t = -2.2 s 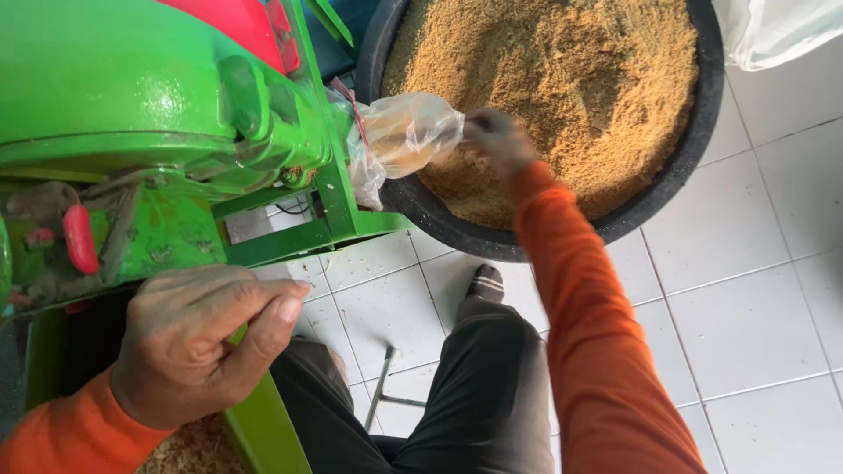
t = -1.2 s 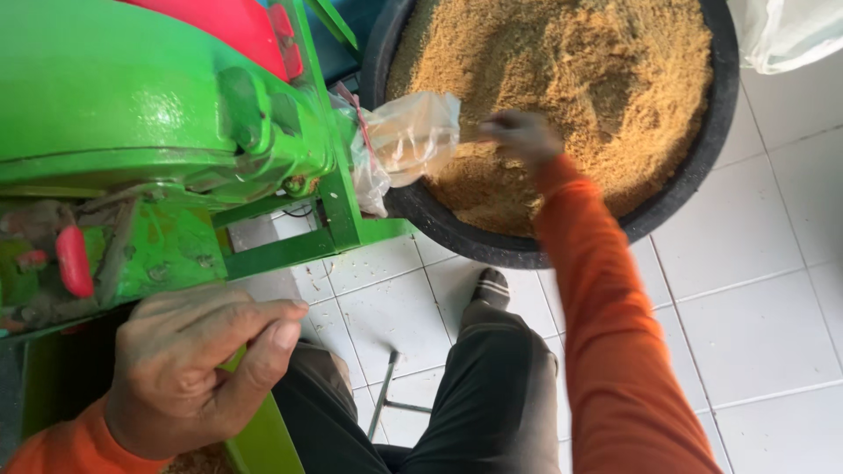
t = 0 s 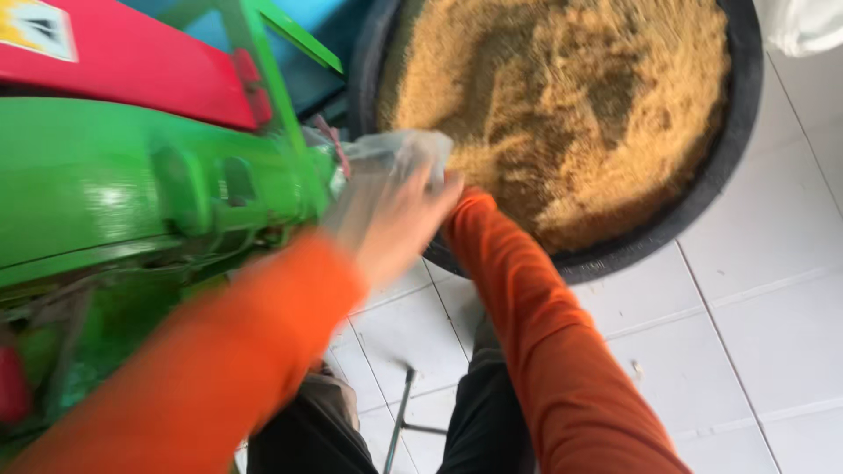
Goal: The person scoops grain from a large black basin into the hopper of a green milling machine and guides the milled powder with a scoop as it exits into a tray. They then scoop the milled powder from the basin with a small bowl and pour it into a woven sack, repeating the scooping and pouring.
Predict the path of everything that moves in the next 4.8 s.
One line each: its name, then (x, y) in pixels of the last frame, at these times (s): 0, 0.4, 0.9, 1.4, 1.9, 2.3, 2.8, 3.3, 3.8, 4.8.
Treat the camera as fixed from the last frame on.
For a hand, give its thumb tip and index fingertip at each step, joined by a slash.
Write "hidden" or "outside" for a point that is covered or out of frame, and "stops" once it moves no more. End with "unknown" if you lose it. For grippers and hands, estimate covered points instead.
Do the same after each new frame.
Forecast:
long wooden spatula: hidden (456, 165) (462, 159) (520, 194) (505, 196) (543, 187) (541, 202) (535, 189) (479, 163) (478, 161)
left hand: (412, 214)/(443, 183) (425, 161)/(442, 151) (443, 156)/(439, 160) (455, 164)/(456, 158) (448, 145)/(461, 136) (454, 150)/(494, 89) (455, 321)/(473, 235) outside outside outside
right hand: (387, 163)/(382, 162) (459, 158)/(453, 156) (445, 158)/(440, 155) (578, 217)/(581, 208) (565, 251)/(566, 231) (595, 253)/(602, 238) (608, 249)/(603, 233) (624, 198)/(622, 187) (509, 161)/(500, 162) (518, 159)/(509, 159)

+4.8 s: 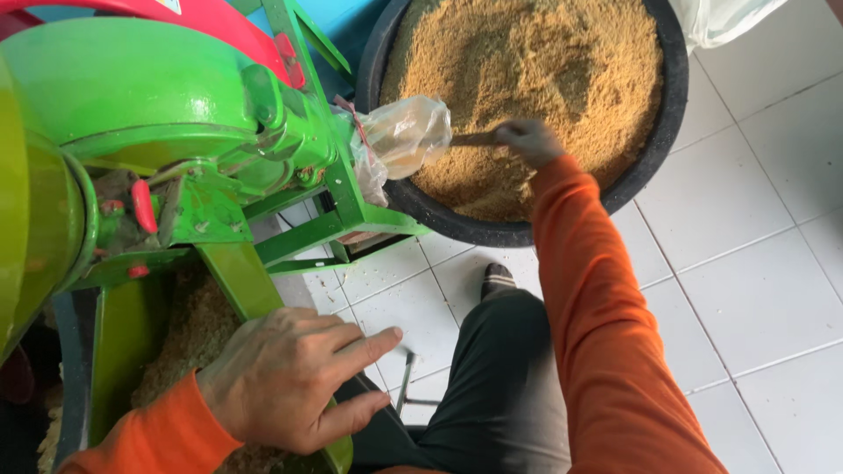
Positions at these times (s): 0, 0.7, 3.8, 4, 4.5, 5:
long wooden spatula: (468, 140) (534, 112) (276, 451) stops
white woven sack with plastic liner: (724, 20) (724, 20) (741, 90) (702, 201) (596, 367) (564, 373)
left hand: (379, 402)/(393, 336) (382, 368)/(388, 317) outside (445, 429)/(419, 415) (551, 341)/(533, 337) (473, 319)/(489, 314)
right hand: (500, 128)/(494, 132) (611, 162)/(609, 151) (693, 180)/(703, 179) (592, 239)/(602, 236) (572, 361)/(574, 326) (579, 300)/(596, 277)

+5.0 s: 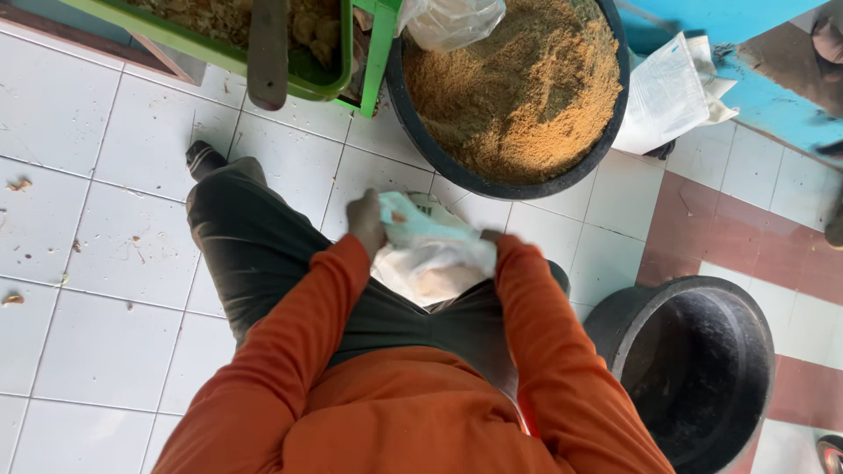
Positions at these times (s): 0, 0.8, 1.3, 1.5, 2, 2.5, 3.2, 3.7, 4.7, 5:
white woven sack with plastic liner: (432, 248) (442, 185) (399, 205) (456, 190) (456, 177) (430, 164) (425, 206) (448, 192) (436, 196) (413, 207)
left hand: (372, 188)/(384, 196) (461, 85)/(460, 44) (342, 165)/(359, 149) (405, 124)/(417, 116) (407, 83)/(404, 93) (369, 64)/(359, 80) (385, 142)/(383, 95) (428, 192)/(437, 144) (398, 203)/(386, 187) (352, 145)/(340, 135)
right hand: (454, 231)/(471, 228) (497, 228)/(483, 237) (471, 205)/(457, 218) (527, 229)/(513, 242) (540, 257)/(520, 269) (503, 251)/(494, 261) (396, 221)/(405, 220) (448, 203)/(449, 209) (412, 229)/(400, 204) (485, 326)/(485, 318)

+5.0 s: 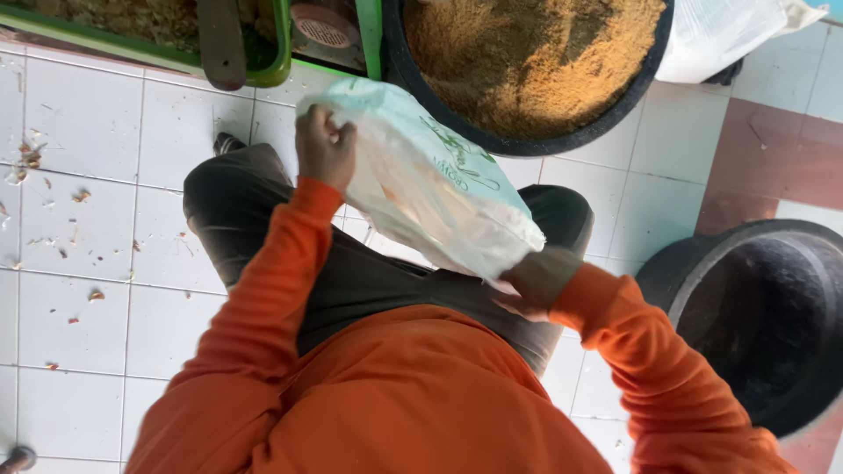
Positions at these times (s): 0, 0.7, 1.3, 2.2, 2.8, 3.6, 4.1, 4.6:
white woven sack with plastic liner: (419, 178) (430, 183) (437, 172) (436, 178) (439, 193) (435, 173) (433, 163) (414, 152)
left hand: (351, 119)/(337, 110) (449, 114)/(415, 66) (298, 139)/(303, 141) (372, 183)/(368, 168) (363, 150)/(363, 143) (375, 129)/(387, 155) (359, 189)/(308, 165) (317, 135)/(316, 127)
right hand: (504, 296)/(506, 288) (405, 186)/(419, 164) (606, 193)/(616, 189) (434, 142)/(427, 134) (413, 191)/(412, 167) (468, 131)/(478, 131) (526, 146)/(528, 163) (525, 130)/(508, 111)

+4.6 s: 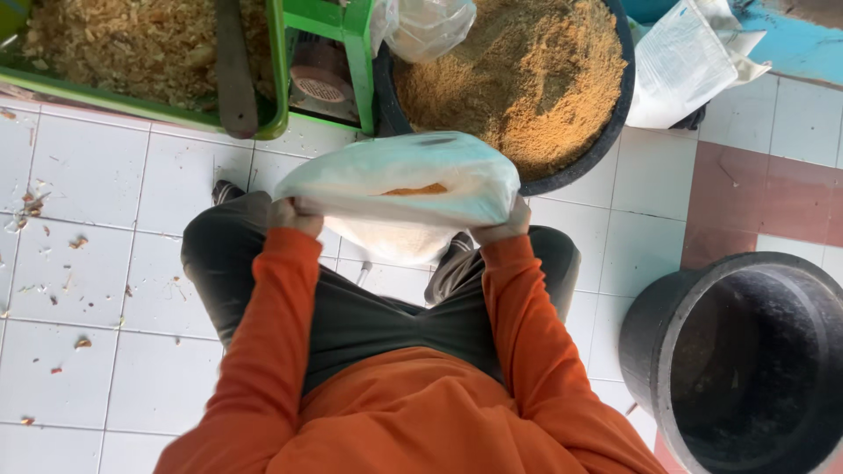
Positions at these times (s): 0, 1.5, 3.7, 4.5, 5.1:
white woven sack with plastic liner: (402, 195) (412, 206) (394, 211) stops
small dark bowl with red inside: hidden hidden hidden (707, 159) (733, 91)
left hand: (311, 181)/(310, 175) (300, 140)/(332, 146) unknown
right hand: (505, 173)/(489, 157) (452, 281)/(444, 264) (782, 191)/(719, 167) (769, 140)/(707, 156) (781, 69)/(782, 56)

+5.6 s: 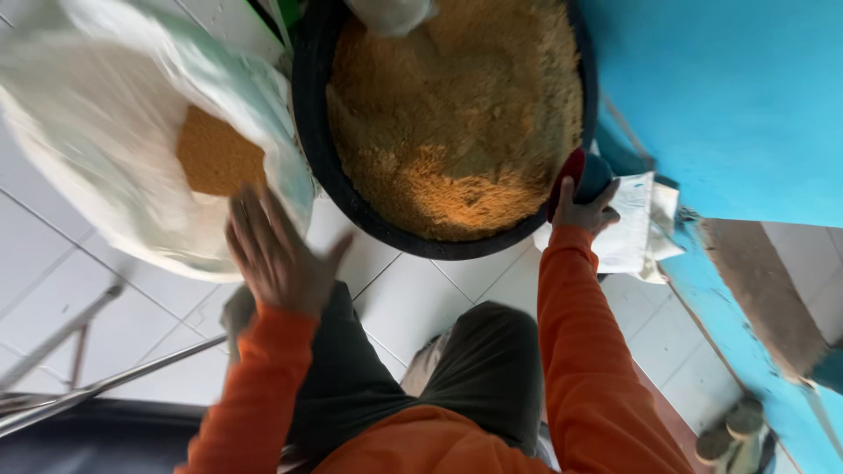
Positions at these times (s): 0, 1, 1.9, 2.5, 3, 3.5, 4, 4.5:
white woven sack with plastic liner: (161, 138) (161, 138) (161, 138) (232, 127) (237, 119) (230, 129) stops
small dark bowl with red inside: (581, 183) (546, 144) (539, 143) (295, 93) (173, 123) (566, 95) (563, 99) (545, 134)
left hand: (355, 227)/(263, 185) (526, 166)/(517, 127) (259, 146)/(234, 124) (146, 164)/(45, 159) (128, 163)/(26, 142) unknown
right hand: (567, 172)/(624, 175) (540, 138)/(571, 127) (597, 145)/(559, 111) (335, 61)/(288, 2) (192, 161)/(136, 126) (554, 119)/(613, 76) (539, 115)/(573, 82) (561, 109)/(558, 100)

